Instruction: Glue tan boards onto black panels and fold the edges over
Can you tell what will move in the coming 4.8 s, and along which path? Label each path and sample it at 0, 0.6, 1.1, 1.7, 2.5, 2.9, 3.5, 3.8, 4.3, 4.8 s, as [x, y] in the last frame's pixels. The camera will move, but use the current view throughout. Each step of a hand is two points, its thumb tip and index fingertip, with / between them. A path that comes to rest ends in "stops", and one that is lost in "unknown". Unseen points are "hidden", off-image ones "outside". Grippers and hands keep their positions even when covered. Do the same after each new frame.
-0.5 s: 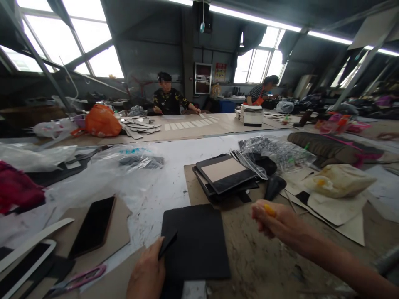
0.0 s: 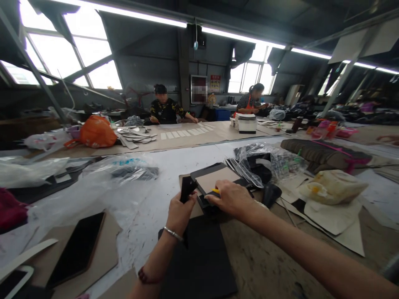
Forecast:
yellow-handled glue brush: [216, 192] [223, 182] [254, 184] [239, 188] [283, 189] [267, 188] [247, 187] [243, 190] [242, 200] [270, 197]
bunch of black strips: [186, 195] [206, 183] [211, 180] [210, 178] [210, 181] [212, 182] [210, 179] [211, 179] [210, 180] [209, 193]
black-edged panel with tan board: [217, 180] [215, 179] [222, 182] [222, 182] [222, 181] [227, 182] [223, 181] stops
left hand: [199, 194]/[197, 195] [212, 192]/[215, 188] [216, 186]/[217, 187] [216, 184]/[215, 185] [218, 186]/[216, 188] [217, 187]/[215, 190] [214, 185]/[216, 187] [214, 185]/[215, 188] [214, 186]/[215, 189] [210, 197]/[216, 196]
right hand: [210, 195]/[218, 193] [222, 187]/[220, 190] [251, 168]/[249, 183] [235, 182]/[233, 190] [296, 175]/[280, 189] unknown

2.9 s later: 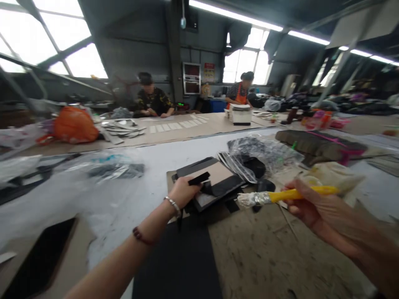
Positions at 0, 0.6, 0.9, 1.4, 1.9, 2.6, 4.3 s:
yellow-handled glue brush: [253, 190] [231, 188] [226, 193] [223, 205] [257, 199] [233, 216] [239, 174]
bunch of black strips: [195, 180] [194, 176] [195, 176] [194, 178] [191, 194] [179, 210] [183, 181]
black-edged panel with tan board: [213, 179] [206, 178] [206, 178] [205, 175] [204, 178] [206, 178] [213, 175]
left hand: [201, 186]/[198, 190] [198, 184]/[200, 185] [199, 184]/[199, 187] [198, 184]/[198, 188] [192, 197]/[200, 196] [193, 203]/[191, 217] [197, 181]/[184, 195]

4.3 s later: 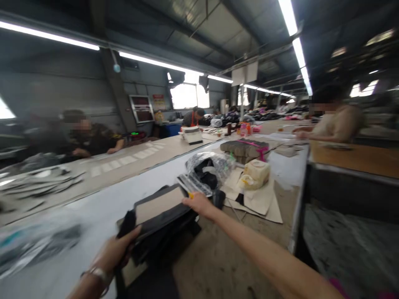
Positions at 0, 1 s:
bunch of black strips: [126, 231] [134, 255]
left hand: [144, 223]/[130, 248] [126, 259]/[137, 232]

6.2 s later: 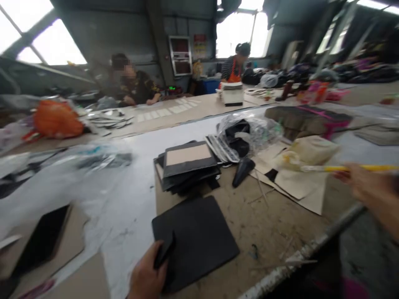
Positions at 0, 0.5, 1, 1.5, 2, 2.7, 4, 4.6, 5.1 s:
yellow-handled glue brush: [280, 176] [230, 219] [177, 232] [178, 247] [180, 265] [216, 263] [236, 209] [246, 234] [241, 224]
bunch of black strips: [164, 253] outside outside outside outside outside outside outside outside
left hand: [162, 257]/[164, 247] outside/[154, 287] outside/[165, 290] outside/[165, 291] outside/[166, 291] outside/[166, 292] outside/[169, 288] outside/[169, 295] outside/[168, 297]

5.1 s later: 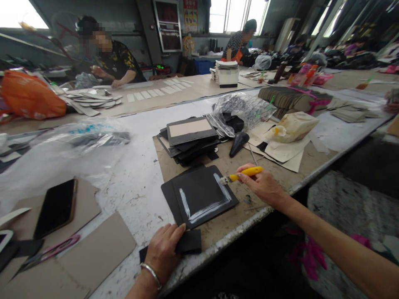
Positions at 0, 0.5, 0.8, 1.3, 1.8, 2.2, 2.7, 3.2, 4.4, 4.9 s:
yellow-handled glue brush: [241, 174] [232, 184] [192, 181] [188, 184] [207, 206] [213, 207] [251, 193] [274, 191] [311, 228] [298, 225]
bunch of black strips: [176, 245] [176, 245] [176, 246] [176, 246] [175, 247] [176, 246] [176, 246] [175, 244] [180, 231] [123, 239]
flat black panel: [203, 195] [203, 195] [203, 195] [203, 195] [203, 195] [203, 195] [203, 195] [203, 195] [249, 189] [239, 189]
flat black panel: [170, 199] [170, 199] [170, 199] [170, 199] [170, 199] [170, 199] [170, 199] [170, 199] [192, 193] [158, 194]
left hand: [175, 236]/[187, 227] [175, 236]/[186, 228] [177, 235]/[185, 227] [179, 231]/[185, 227] [180, 232]/[185, 229] [179, 233]/[185, 228] [176, 235]/[185, 227] [179, 233]/[186, 226] [171, 232]/[185, 215] [126, 226]/[139, 222]
right hand: [240, 175]/[239, 175] [226, 184]/[226, 185] [189, 182]/[190, 182] [186, 185]/[188, 186] [204, 204]/[206, 205] [212, 202]/[213, 204] [247, 189]/[249, 190] [266, 182]/[267, 192] [280, 199]/[289, 202] [272, 197]/[280, 202]

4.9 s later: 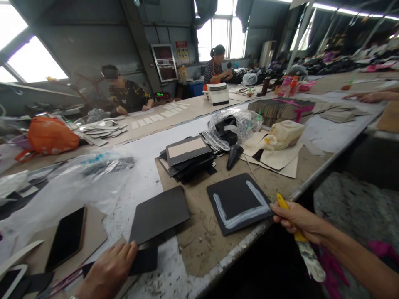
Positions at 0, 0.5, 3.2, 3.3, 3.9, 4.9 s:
yellow-handled glue brush: [298, 234] [274, 207] outside outside [258, 209] [274, 196]
bunch of black strips: [128, 264] [167, 244] hidden hidden [182, 245] [165, 244]
flat black panel: [239, 202] [229, 214] stops
flat black panel: [160, 215] [150, 223] stops
tan board: hidden hidden [325, 224] [304, 221] [227, 249] [228, 200]
left hand: [130, 250]/[144, 245] [187, 242]/[187, 257] unknown
right hand: [269, 207]/[279, 211] [263, 204]/[272, 216] [389, 264]/outside [365, 262]/[377, 285] [245, 216]/[243, 207] [249, 186]/[260, 191]

